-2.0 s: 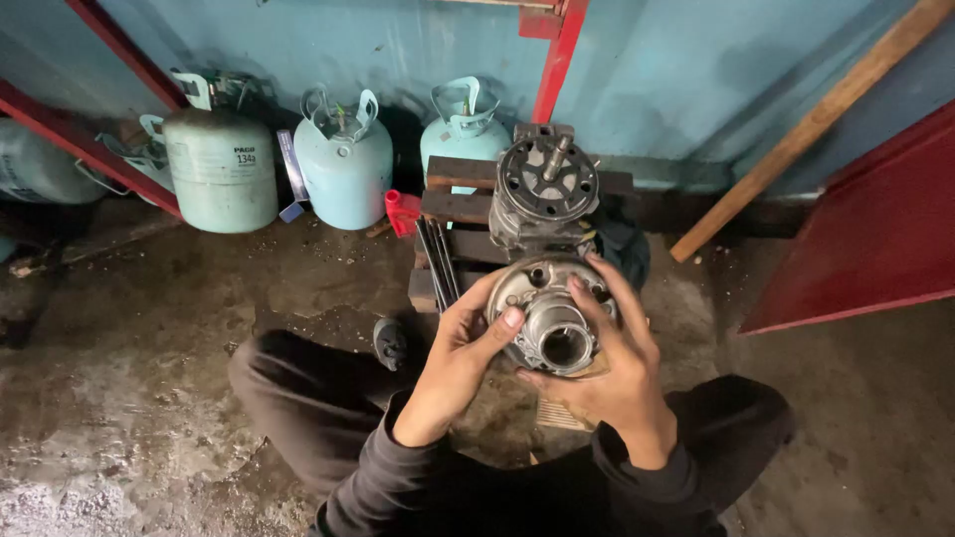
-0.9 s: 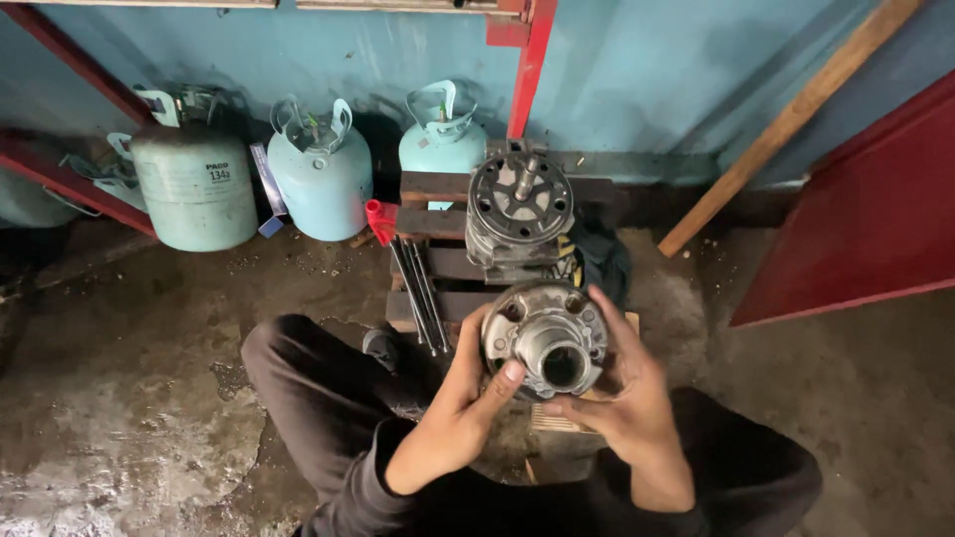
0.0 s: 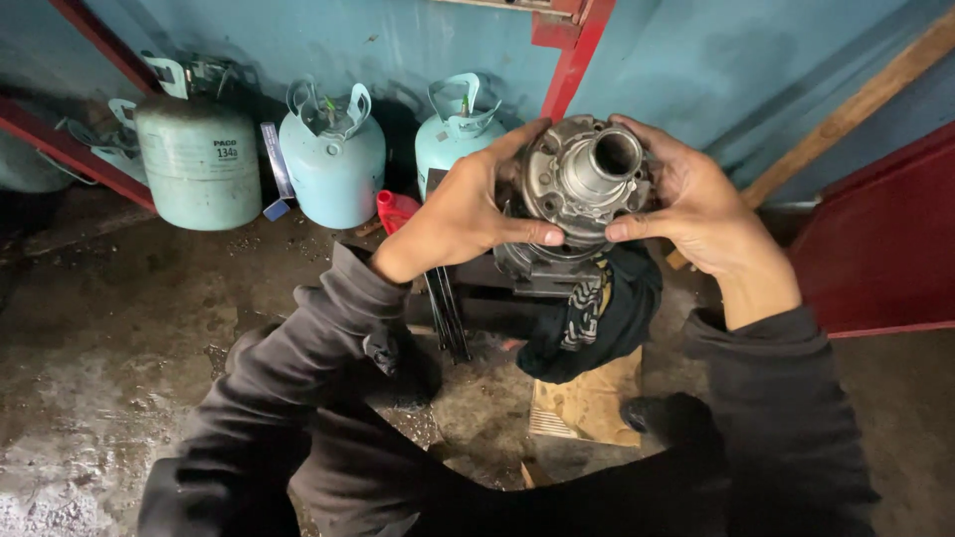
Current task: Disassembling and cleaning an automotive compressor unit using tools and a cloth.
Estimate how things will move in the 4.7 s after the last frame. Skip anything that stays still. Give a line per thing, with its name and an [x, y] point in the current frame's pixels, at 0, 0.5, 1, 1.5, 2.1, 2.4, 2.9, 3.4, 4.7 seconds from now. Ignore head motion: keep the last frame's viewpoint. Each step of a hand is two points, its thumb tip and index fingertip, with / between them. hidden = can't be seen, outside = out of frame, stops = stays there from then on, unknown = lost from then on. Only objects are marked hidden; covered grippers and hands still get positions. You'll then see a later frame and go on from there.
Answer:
left hand: [556, 247]/[553, 120] [548, 246]/[555, 131] [543, 227]/[553, 132] [539, 215]/[556, 135] [530, 211]/[541, 136] [533, 212]/[540, 117] [528, 230]/[535, 134] [530, 214]/[538, 118] [545, 128]/[560, 129]
right hand: [613, 239]/[612, 126] [614, 248]/[597, 145] [633, 197]/[616, 142] [633, 208]/[616, 169] [627, 204]/[620, 164] [624, 203]/[636, 133] [626, 235]/[655, 143] [636, 220]/[650, 154] [642, 189]/[636, 163]

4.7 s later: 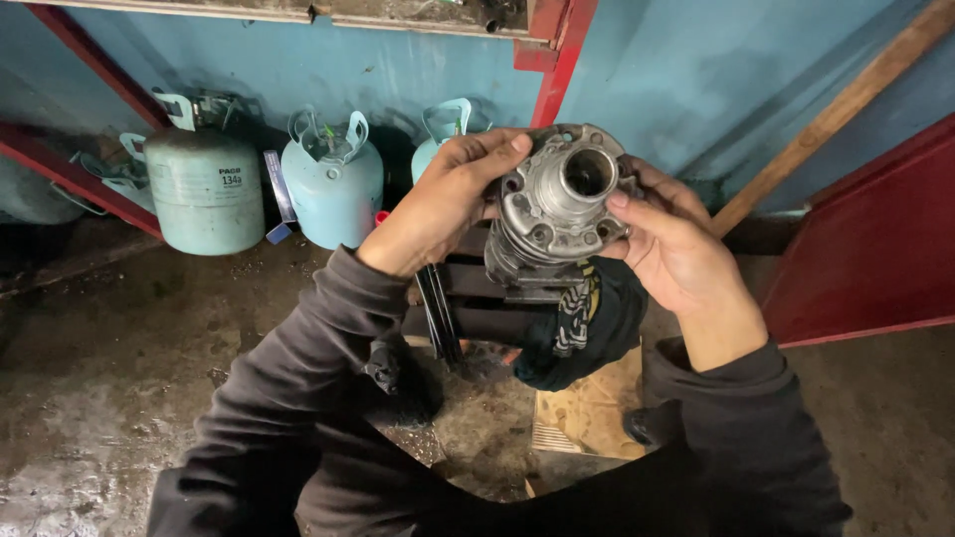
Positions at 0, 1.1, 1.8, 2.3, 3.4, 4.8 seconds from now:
round silver compressor front cover: [567, 191] [569, 167] [569, 176] [573, 153] [644, 98] [616, 95]
left hand: [522, 142]/[538, 143] [523, 154]/[532, 122] [527, 154]/[528, 129] [526, 114]/[537, 86] [549, 103]/[553, 157] [526, 99]/[556, 87]
right hand: [618, 196]/[612, 172] [615, 166]/[595, 147] [611, 168]/[608, 161] [633, 161]/[619, 158] [733, 82]/[660, 96] [703, 95]/[653, 99]

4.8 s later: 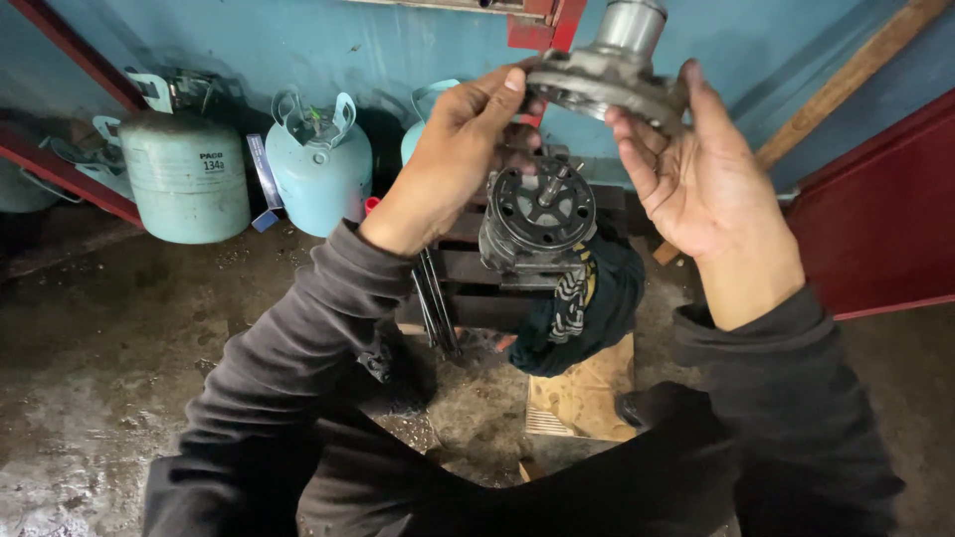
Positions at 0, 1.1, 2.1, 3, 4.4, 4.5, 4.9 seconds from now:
round silver compressor front cover: [612, 78] [570, 160] [557, 171] [548, 195] stops
left hand: [518, 81]/[549, 70] [508, 160]/[528, 111] [509, 160]/[510, 143] [508, 183]/[502, 164] [499, 191]/[504, 185] [499, 190]/[502, 188] [497, 191]/[498, 197]
right hand: [702, 77]/[649, 82] [635, 142]/[609, 131] [604, 150]/[594, 148] [589, 179]/[582, 175] [581, 183]/[577, 177] stops

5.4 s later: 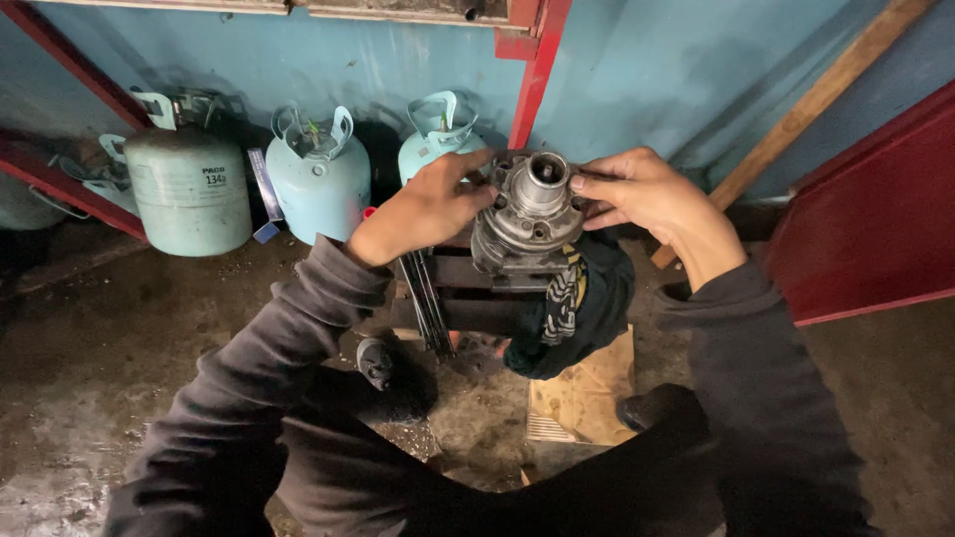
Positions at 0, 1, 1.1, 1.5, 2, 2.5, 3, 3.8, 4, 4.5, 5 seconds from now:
left hand: [496, 192]/[497, 171] [541, 262]/[535, 152] [540, 262]/[534, 152] [544, 259]/[534, 153] [547, 263]/[533, 154] [543, 262]/[533, 154] [539, 260]/[523, 150] [530, 245]/[522, 157] [529, 250]/[522, 161] [524, 255]/[522, 160] [527, 272]/[523, 159]

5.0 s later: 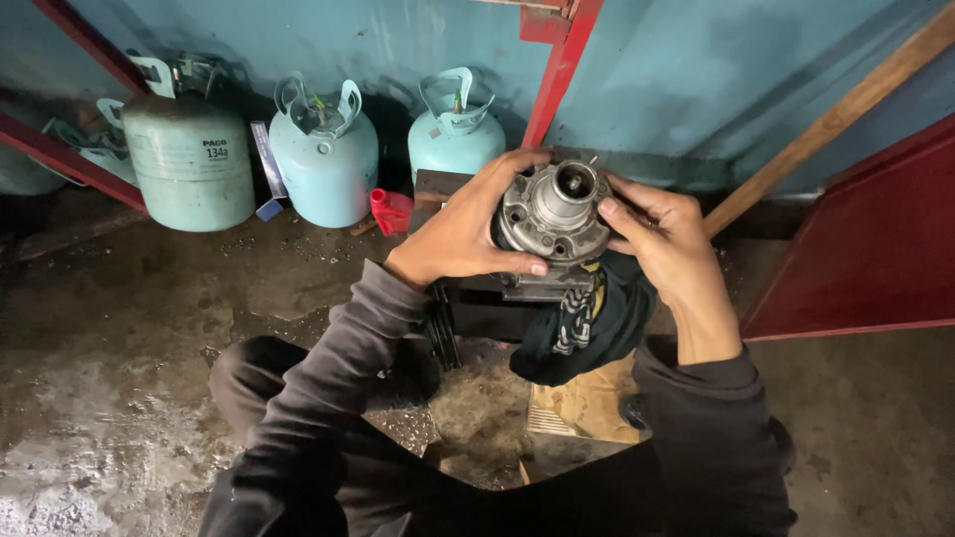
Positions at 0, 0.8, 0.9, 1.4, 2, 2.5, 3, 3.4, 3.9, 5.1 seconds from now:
left hand: [548, 279]/[548, 156] [541, 264]/[551, 152] [541, 263]/[551, 151] [535, 260]/[541, 117] [567, 252]/[585, 161] [568, 249]/[582, 161] [563, 251]/[581, 163] [568, 262]/[585, 164] [562, 260]/[576, 167] [554, 241]/[564, 154]
right hand: [598, 202]/[604, 173] [465, 372]/[470, 333] [459, 370]/[469, 336] [587, 331]/[610, 305] [544, 255]/[571, 161] [549, 253]/[570, 167] [546, 255]/[569, 169] [545, 260]/[566, 174] [542, 260]/[567, 175] [580, 209]/[564, 163]

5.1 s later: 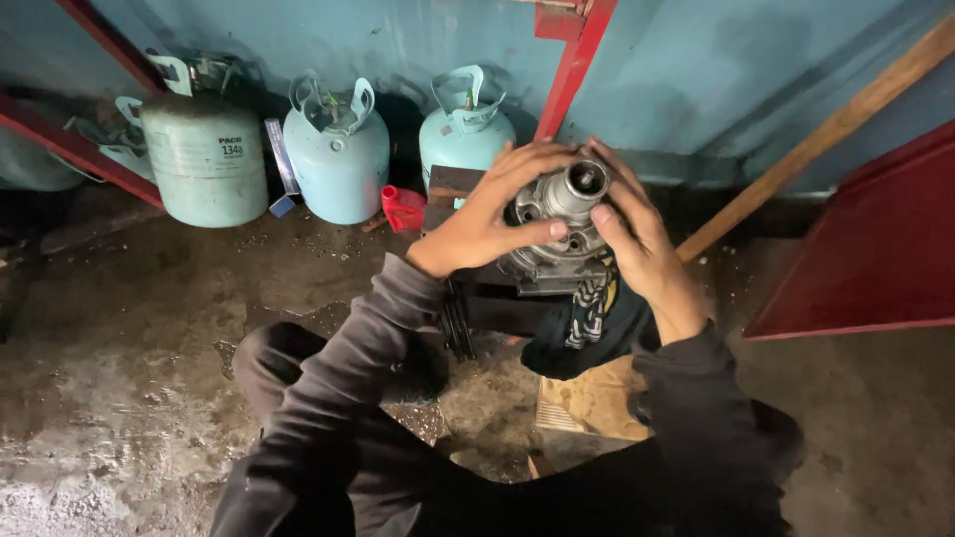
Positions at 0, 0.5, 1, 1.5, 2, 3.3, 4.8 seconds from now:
Y-shaped metal socket wrench: hidden hidden hidden hidden outside outside [604, 178]
left hand: [569, 236]/[580, 153] [449, 199]/[454, 155] [421, 261]/[408, 235] [432, 167]/[432, 130] outside/[513, 23] [440, 3]/[461, 32] [581, 276]/[564, 148]
right hand: [594, 207]/[580, 162] [499, 353]/[508, 337] [509, 351]/[517, 331] [530, 379]/[529, 356] [554, 405]/[553, 386] [571, 447]/[560, 413] [578, 189]/[586, 176]

